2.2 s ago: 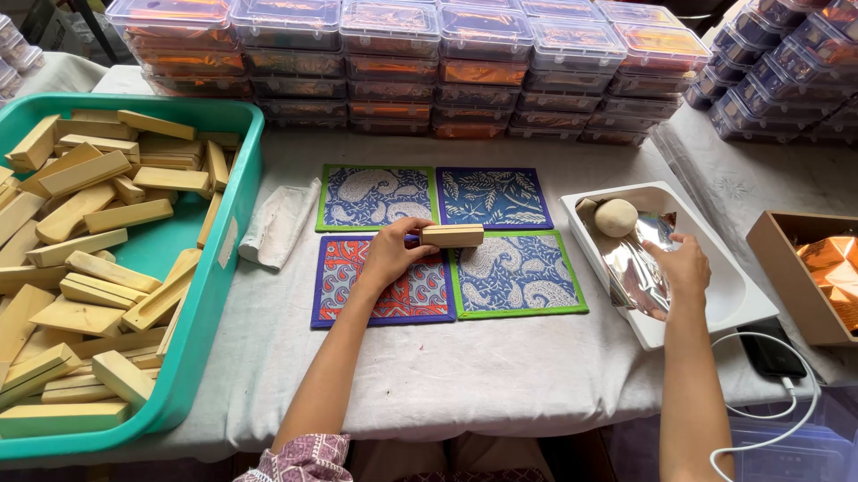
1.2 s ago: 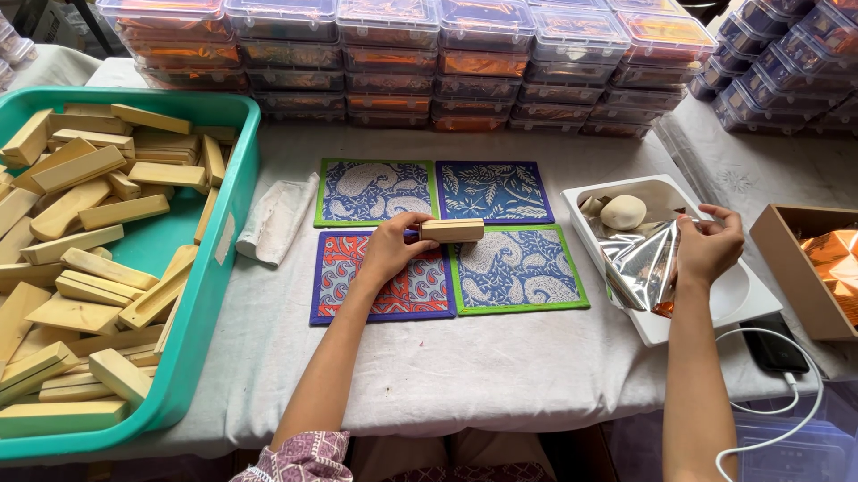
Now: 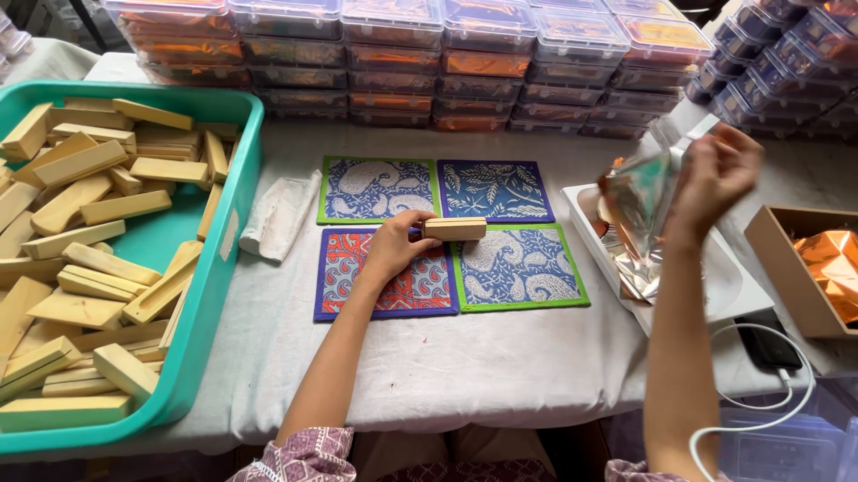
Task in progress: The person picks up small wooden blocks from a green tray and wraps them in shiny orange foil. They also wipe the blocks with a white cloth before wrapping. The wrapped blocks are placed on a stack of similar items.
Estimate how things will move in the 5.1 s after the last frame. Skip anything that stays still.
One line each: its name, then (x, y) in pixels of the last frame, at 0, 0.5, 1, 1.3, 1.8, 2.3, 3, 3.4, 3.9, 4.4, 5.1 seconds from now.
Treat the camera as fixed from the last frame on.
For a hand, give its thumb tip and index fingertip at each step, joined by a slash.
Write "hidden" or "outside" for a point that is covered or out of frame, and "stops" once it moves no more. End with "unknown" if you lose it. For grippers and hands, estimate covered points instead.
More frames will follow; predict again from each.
stack of wooden blocks: (456, 229) hidden hidden hidden (455, 231) (505, 212) (486, 187) (452, 239) (452, 240) (449, 240) (457, 238)
orange and silver foil sheet: (643, 198) (480, 177) (459, 213) (459, 218) (445, 197) (451, 200) (441, 221) (438, 209) stops
left hand: (438, 242)/(434, 216) (449, 206)/(433, 191) (422, 208)/(386, 185) (470, 268)/(456, 217) (433, 212)/(423, 208) (439, 224)/(433, 230) (428, 255)/(415, 208) (437, 256)/(427, 211) (426, 253)/(431, 228) (424, 251)/(429, 228) (455, 285)/(447, 263)
right hand: (703, 140)/(723, 128) (506, 180)/(515, 146) (498, 200)/(511, 173) (514, 208)/(513, 179) (469, 243)/(487, 180) (503, 229)/(517, 173) (500, 207)/(511, 174) (468, 250)/(460, 222) (467, 253)/(456, 227) stops

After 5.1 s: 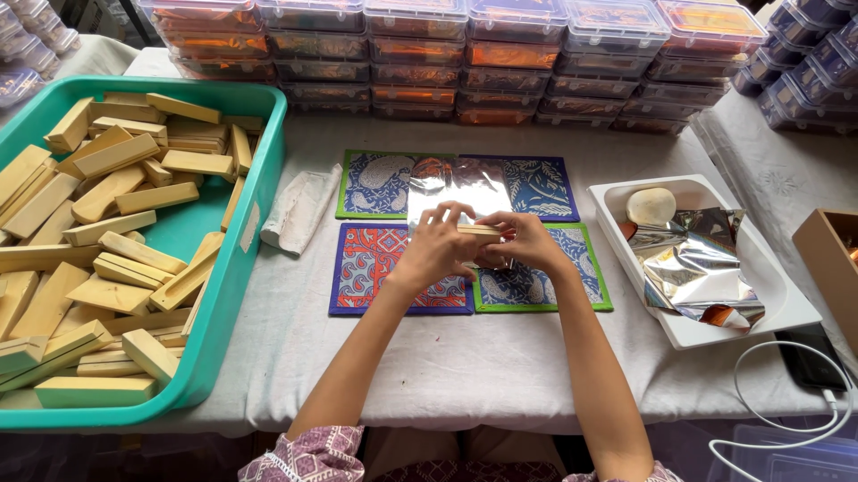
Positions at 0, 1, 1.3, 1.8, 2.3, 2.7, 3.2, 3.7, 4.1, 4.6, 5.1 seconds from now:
orange and silver foil sheet: (459, 198) (458, 200) (458, 200) (461, 201) (470, 214) (468, 217) stops
left hand: (473, 282)/(465, 260) (471, 255)/(470, 235) (471, 251)/(462, 241) (453, 241)/(453, 220) (458, 242)/(459, 224) (462, 246)/(460, 234) (475, 259)/(468, 236) (470, 260)/(471, 233) (471, 252)/(467, 231) (464, 255)/(464, 232) (469, 251)/(455, 236)
right hand: (486, 254)/(477, 224) (482, 249)/(477, 224) (480, 264)/(476, 216) (485, 242)/(480, 217) (488, 241)/(488, 227) (490, 239)/(491, 233) (491, 236)/(491, 235) (491, 226)/(493, 226) (482, 256)/(482, 230) (486, 256)/(483, 231) (482, 250)/(487, 236)

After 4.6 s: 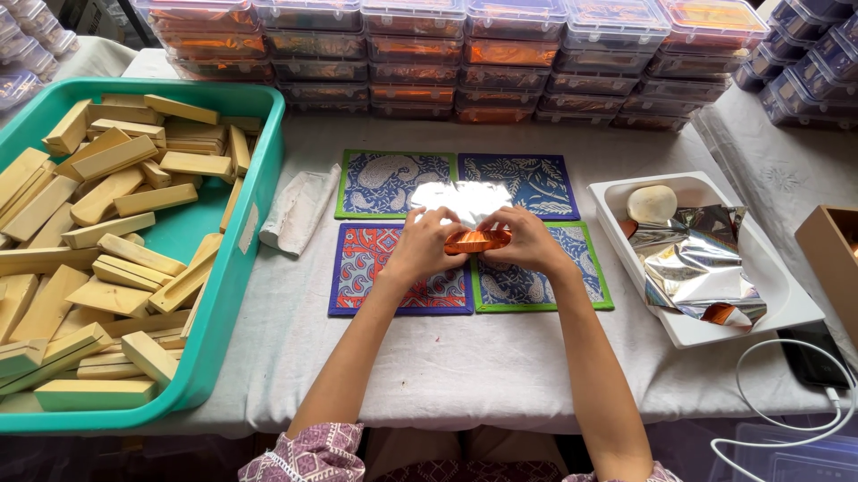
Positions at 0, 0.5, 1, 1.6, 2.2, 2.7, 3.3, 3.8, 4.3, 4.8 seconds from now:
left hand: (464, 255)/(464, 231) (468, 250)/(455, 235) (467, 254)/(455, 218) (468, 263)/(450, 229) (464, 253)/(444, 238) (454, 223)/(440, 208) (452, 232)/(433, 227) (456, 229)/(456, 218) (458, 247)/(459, 213) (457, 233)/(452, 206)
right hand: (486, 255)/(482, 230) (482, 249)/(486, 235) (483, 244)/(487, 228) (485, 240)/(492, 232) (487, 250)/(491, 229) (487, 234)/(493, 213) (489, 227)/(496, 221) (487, 225)/(486, 218) (488, 251)/(482, 213) (494, 228)/(499, 198)

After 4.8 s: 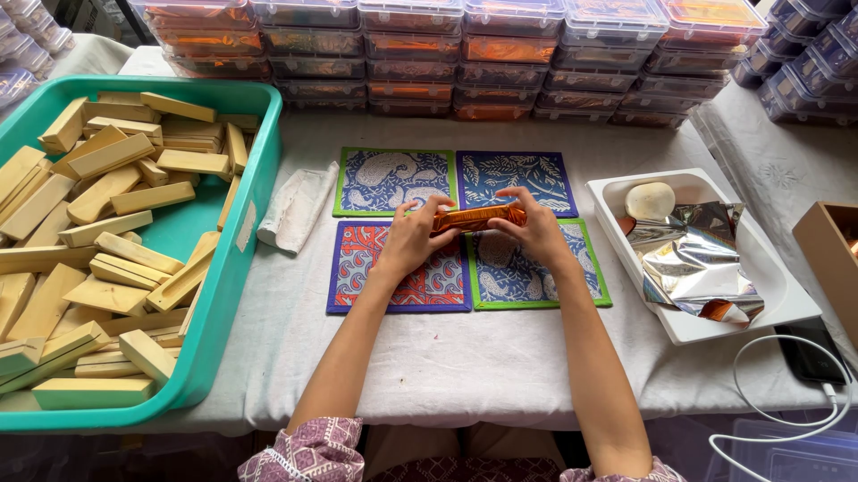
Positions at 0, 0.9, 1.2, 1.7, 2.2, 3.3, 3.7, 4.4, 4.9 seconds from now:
orange and silver foil sheet: (476, 218) (480, 223) (485, 225) (471, 229) (479, 227) stops
left hand: (455, 231)/(449, 204) (459, 236)/(477, 213) (467, 240)/(477, 215) (463, 229)/(465, 223) (463, 239)/(462, 221) (461, 235)/(463, 218) (460, 231)/(462, 221) (467, 258)/(459, 225) (465, 256)/(461, 227)
right hand: (491, 225)/(497, 196) (493, 213)/(493, 214) (503, 198)/(508, 197) (478, 236)/(473, 222) (489, 235)/(488, 217) (491, 229)/(488, 217) (488, 229)/(490, 222) (490, 227)/(490, 220) (470, 241)/(469, 203)

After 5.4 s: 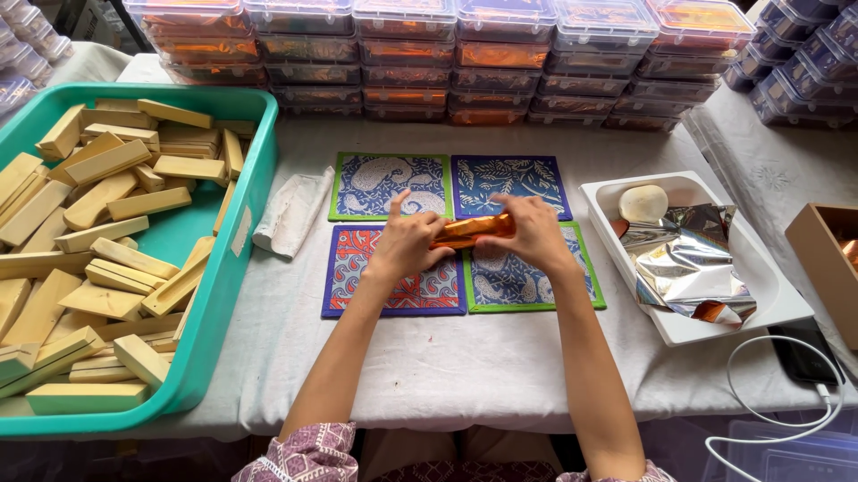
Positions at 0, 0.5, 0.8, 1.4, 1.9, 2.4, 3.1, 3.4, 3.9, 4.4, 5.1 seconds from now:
orange and silver foil sheet: (471, 230) (460, 227) (460, 201) (466, 189) (469, 179) (474, 185) (458, 130) stops
stack of wooden blocks: hidden hidden hidden hidden hidden hidden hidden hidden hidden (124, 166) (137, 214)
left hand: (452, 254)/(444, 224) (445, 246)/(447, 213) (450, 217)/(451, 185) (453, 200)/(455, 164) (461, 189)/(455, 162) (461, 179)/(455, 171) (210, 172)/(192, 156) (160, 244)/(122, 203) (198, 231)/(171, 213) (129, 186)/(100, 172) (175, 234)/(143, 213)
right hand: (482, 253)/(483, 211) (466, 247)/(461, 203) (470, 219)/(470, 187) (477, 204)/(481, 173) (476, 195)/(482, 163) (495, 167)/(502, 153) (432, 241)/(444, 204) stops

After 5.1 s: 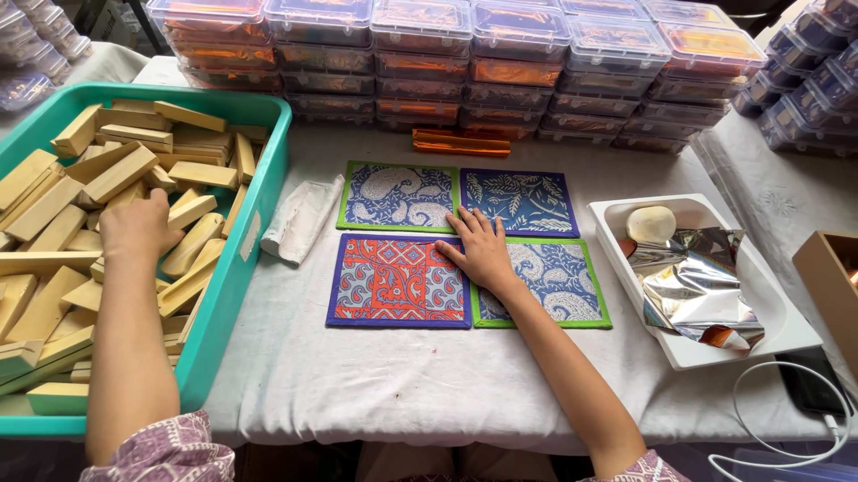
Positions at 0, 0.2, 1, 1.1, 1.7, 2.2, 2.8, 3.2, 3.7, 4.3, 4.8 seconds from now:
stack of wooden blocks: (145, 214) (171, 168) (466, 232) (464, 231) (465, 234) (455, 235) (442, 236) (442, 236) (451, 223) stops
white cloth: (302, 220) (302, 220) (302, 220) (302, 220) (413, 173) (475, 213) (466, 231) (469, 229) (481, 222) (502, 229) (491, 213)
single wooden block: hidden hidden hidden hidden hidden hidden hidden hidden (474, 207) (480, 221) (499, 229)
left hand: (181, 235)/(151, 213) (166, 194)/(144, 181) (460, 231)/(444, 215) (436, 215)/(426, 197) (394, 180)/(393, 178) (460, 211)/(452, 196) (432, 211)/(428, 198) (434, 211)/(435, 204) (455, 221)/(455, 207) (466, 222)/(463, 215) (496, 257)/(495, 228)
right hand: (437, 246)/(449, 213) (437, 245)/(449, 211) (491, 207)/(483, 200) (473, 219)/(479, 203) (478, 213)/(484, 199) (485, 211)/(485, 192) (459, 237)/(470, 210) (445, 258)/(455, 231) (475, 214)/(484, 204) (521, 199)/(506, 219) (532, 189)/(510, 194)

